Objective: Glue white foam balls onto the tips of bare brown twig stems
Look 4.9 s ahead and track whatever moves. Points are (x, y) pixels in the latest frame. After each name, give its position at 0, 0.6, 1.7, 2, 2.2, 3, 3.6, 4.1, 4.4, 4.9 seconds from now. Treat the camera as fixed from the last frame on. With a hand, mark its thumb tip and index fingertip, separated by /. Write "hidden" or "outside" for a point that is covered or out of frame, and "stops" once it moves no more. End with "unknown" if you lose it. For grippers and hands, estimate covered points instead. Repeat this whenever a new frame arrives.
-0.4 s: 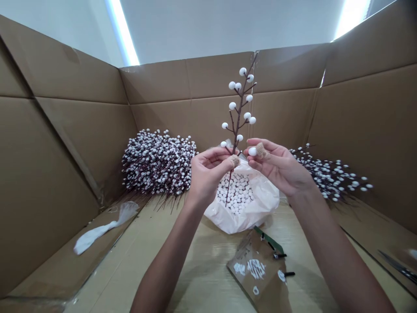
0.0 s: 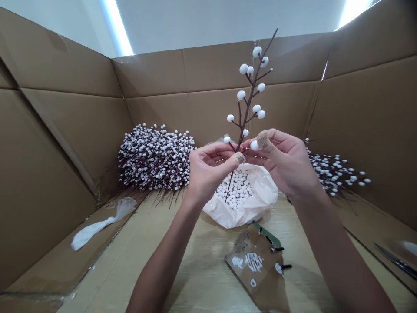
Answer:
brown twig stem with white balls: (244, 124) (250, 122) (219, 126) (226, 125) (211, 138) (205, 142) (210, 146) (215, 152) (218, 156) (226, 154)
white foam ball: (254, 145) (250, 148) (228, 139) (227, 139) hidden hidden hidden hidden hidden hidden
white foam ball: hidden hidden hidden hidden hidden hidden hidden hidden (236, 161) (248, 148)
left hand: (244, 158)/(239, 152) (250, 158)/(245, 155) (229, 150)/(225, 146) (215, 150)/(220, 144) (202, 140)/(202, 128) (213, 145)/(200, 139) (218, 151)/(212, 140) (222, 154)/(216, 145) (227, 157)/(222, 146) (236, 162)/(229, 151)
right hand: (258, 136)/(256, 146) (251, 144)/(253, 147) (227, 182)/(222, 176) (221, 182)/(224, 179) (211, 190)/(219, 188) (203, 195)/(206, 196) (224, 195)/(221, 193) (219, 184)/(223, 180) (235, 167)/(236, 155) (251, 148)/(247, 145)

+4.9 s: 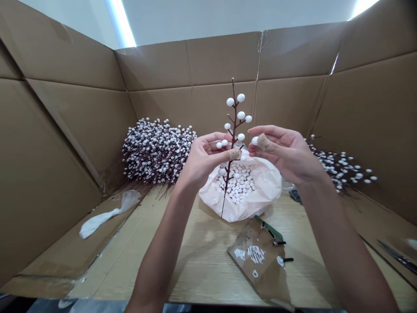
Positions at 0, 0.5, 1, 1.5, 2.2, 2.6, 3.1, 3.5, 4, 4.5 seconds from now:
brown twig stem with white balls: (232, 146) (236, 147) (236, 146) (236, 145) (234, 144) (233, 143) (231, 143) (228, 147) (218, 152) (212, 152)
white foam ball: (255, 140) (250, 146) (249, 149) (246, 151) (243, 151) (241, 152) (239, 151) (240, 147) (225, 134) hidden
left hand: (243, 154)/(235, 143) (251, 160)/(238, 147) (249, 160)/(238, 149) (247, 161)/(238, 150) (244, 158)/(235, 150) (242, 160)/(234, 150) (243, 159)/(233, 149) (245, 156)/(232, 146) (225, 143)/(215, 134) (199, 134)/(201, 122)
right hand: (258, 139)/(253, 137) (253, 146)/(251, 145) (249, 156)/(250, 147) (248, 149)/(248, 149) (244, 150)/(243, 150) (242, 151)/(242, 149) (239, 153)/(240, 151) (246, 145)/(241, 145) (223, 192)/(221, 189) (215, 191)/(222, 188)

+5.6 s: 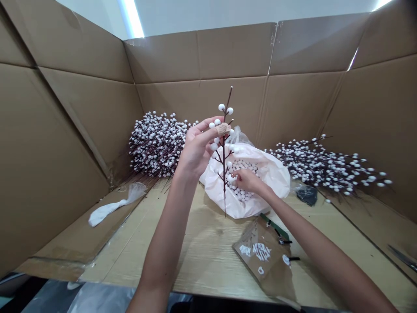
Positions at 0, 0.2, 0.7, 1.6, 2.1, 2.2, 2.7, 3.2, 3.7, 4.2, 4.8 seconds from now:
brown twig stem with white balls: (223, 151) (226, 154) (233, 158) (247, 158) (248, 157) (247, 157) (245, 157) (244, 157) (254, 160) (240, 170) (231, 168)
white foam ball: hidden hidden hidden (277, 131) (273, 134) (271, 135) (266, 137) (262, 138) (267, 135) (251, 146) (238, 146)
left hand: (228, 130)/(224, 122) (230, 132)/(227, 124) (243, 138)/(236, 132) (261, 142)/(250, 132) (267, 144)/(255, 136) (266, 143)/(254, 136) (265, 143)/(253, 137) (258, 144)/(252, 135) (262, 152)/(253, 130) (250, 136)/(240, 121) (235, 128)/(222, 117)
right hand: (235, 182)/(231, 184) (235, 182)/(235, 183) (258, 146)/(257, 135) (282, 128)/(282, 135) (280, 129)/(280, 138) (278, 130)/(278, 138) (271, 135)/(270, 139) (266, 137)/(266, 139) (271, 132)/(269, 133) (253, 145)/(254, 142) (264, 135)/(251, 141)

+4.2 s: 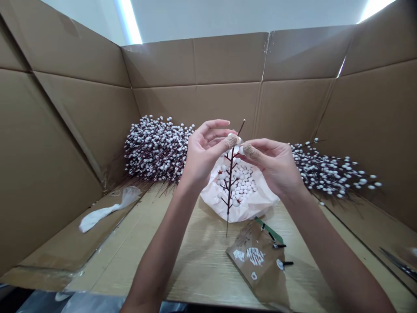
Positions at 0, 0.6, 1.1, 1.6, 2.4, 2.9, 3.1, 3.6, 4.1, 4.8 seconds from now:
brown twig stem with white balls: (231, 174) (222, 172) (206, 174) (208, 177) (222, 192) (223, 193) (221, 193) (218, 192) (216, 191) (212, 182)
white foam ball: (242, 150) (229, 151) (213, 151) (217, 155) (239, 174) (240, 175) (239, 175) (238, 175) (238, 174) (227, 162)
white foam ball: hidden hidden hidden hidden (263, 144) (265, 141) (263, 142) (257, 146) (252, 148) (237, 138)
left hand: (239, 141)/(231, 126) (225, 133)/(213, 122) (215, 133)/(204, 120) (220, 138)/(210, 126) (249, 155)/(238, 140) (256, 157)/(239, 141) (255, 157)/(238, 141) (252, 159)/(229, 140) (245, 159)/(224, 140) (233, 146)/(206, 132)
right hand: (243, 150)/(244, 146) (252, 140)/(242, 146) (230, 192)/(227, 191) (237, 194)/(235, 196) (264, 147)/(263, 141) (270, 134)/(266, 142) (270, 135)/(264, 142) (261, 139)/(256, 145) (254, 143)/(251, 145) (262, 133)/(239, 141)

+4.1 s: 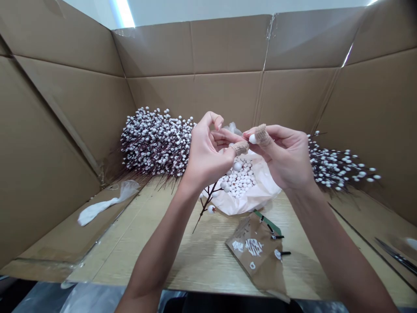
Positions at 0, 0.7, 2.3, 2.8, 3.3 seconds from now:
brown twig stem with white balls: (215, 184) (210, 174) (153, 143) (158, 144) (162, 145)
white foam ball: (238, 166) (226, 154) hidden hidden hidden
white foam ball: (253, 139) (237, 128) hidden hidden hidden
left hand: (245, 151)/(223, 131) (233, 137)/(204, 122) (27, 127)/(25, 129) (26, 128)/(24, 128) (19, 127)/(20, 131)
right hand: (255, 133)/(252, 136) (263, 123)/(238, 132) (147, 125)/(150, 125) unknown

